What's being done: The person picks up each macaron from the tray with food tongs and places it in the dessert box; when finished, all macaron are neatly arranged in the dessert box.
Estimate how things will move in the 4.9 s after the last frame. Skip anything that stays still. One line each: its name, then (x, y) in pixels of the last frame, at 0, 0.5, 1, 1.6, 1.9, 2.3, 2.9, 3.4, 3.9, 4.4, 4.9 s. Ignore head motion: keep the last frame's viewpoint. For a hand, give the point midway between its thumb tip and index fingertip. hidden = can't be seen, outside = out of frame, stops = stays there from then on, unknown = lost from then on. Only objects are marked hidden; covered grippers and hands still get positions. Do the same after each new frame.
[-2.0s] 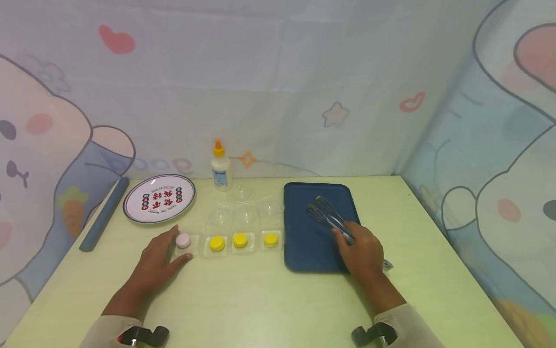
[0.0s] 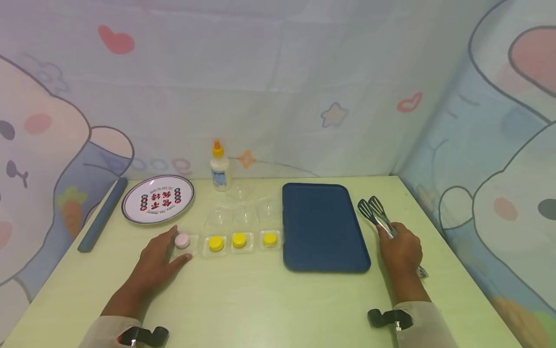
left hand: (188, 238) (188, 238) (187, 237) (198, 234) (211, 229) (240, 223) (262, 214) (264, 214) (267, 216) (267, 217) unknown
right hand: (377, 223) (377, 225) (378, 223) (364, 217) (354, 214) (327, 210) (292, 208) (274, 209) stops

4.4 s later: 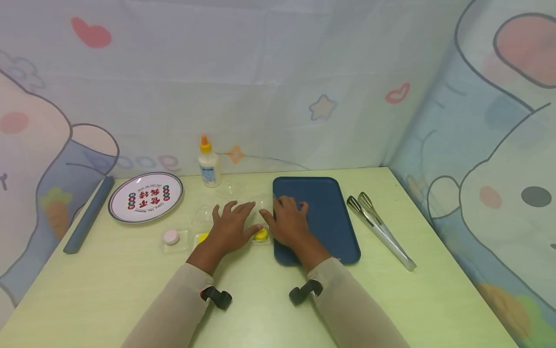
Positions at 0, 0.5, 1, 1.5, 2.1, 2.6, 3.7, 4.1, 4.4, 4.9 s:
clear plastic dome lid: (261, 204) (261, 203) (261, 197) (260, 205) (261, 214) (262, 224) (261, 229) stops
right hand: (267, 203) (266, 206) (268, 200) (270, 209) (268, 213) (268, 221) (269, 228) stops

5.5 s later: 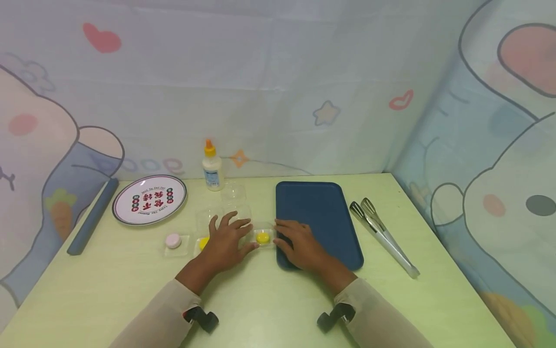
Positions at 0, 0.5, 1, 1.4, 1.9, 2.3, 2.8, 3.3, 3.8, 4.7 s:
left hand: (254, 231) (237, 216) (235, 216) (236, 217) (239, 217) (238, 218) (238, 219) (238, 219) (238, 219) (226, 204)
right hand: (272, 231) (268, 224) (253, 214) (247, 216) (245, 218) (247, 215) (247, 217) (247, 217) (247, 217) (253, 211)

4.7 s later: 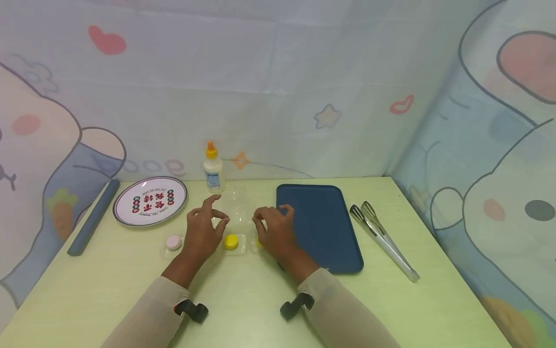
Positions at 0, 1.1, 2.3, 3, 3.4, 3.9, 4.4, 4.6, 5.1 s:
clear plastic dome lid: (241, 215) (233, 230) (231, 238) stops
left hand: (227, 206) (225, 229) (227, 236) (227, 237) (226, 239) (227, 237) (227, 239) (227, 239) (221, 232)
right hand: (253, 214) (242, 224) (241, 235) stops

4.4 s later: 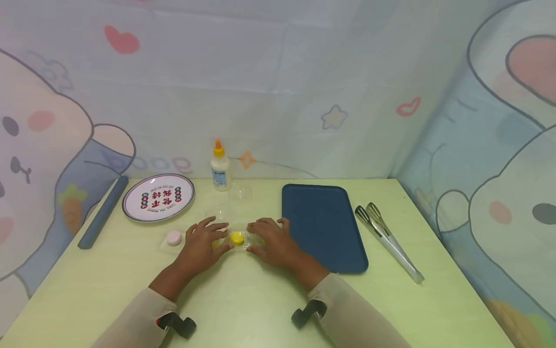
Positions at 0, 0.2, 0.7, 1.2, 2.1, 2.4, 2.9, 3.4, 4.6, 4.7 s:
clear plastic dome lid: (220, 214) (220, 214) (220, 214) (220, 214) (220, 214) (218, 213) (218, 212) (213, 221) (206, 239) (206, 239)
left hand: (233, 236) (233, 236) (227, 229) (212, 220) (216, 214) (213, 212) (206, 214) (207, 218) (202, 236) (203, 236)
right hand: (247, 234) (247, 234) (247, 233) (246, 227) (228, 213) (228, 211) (231, 207) (225, 217) (216, 238) (216, 238)

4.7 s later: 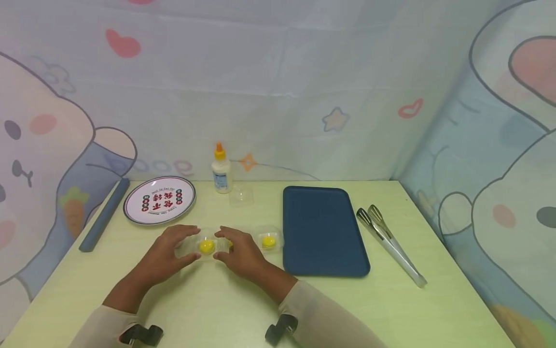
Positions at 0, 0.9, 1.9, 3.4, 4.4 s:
left hand: (203, 239) (202, 242) (206, 239) (231, 216) (237, 203)
right hand: (217, 241) (214, 245) (216, 239) (242, 197) (246, 201)

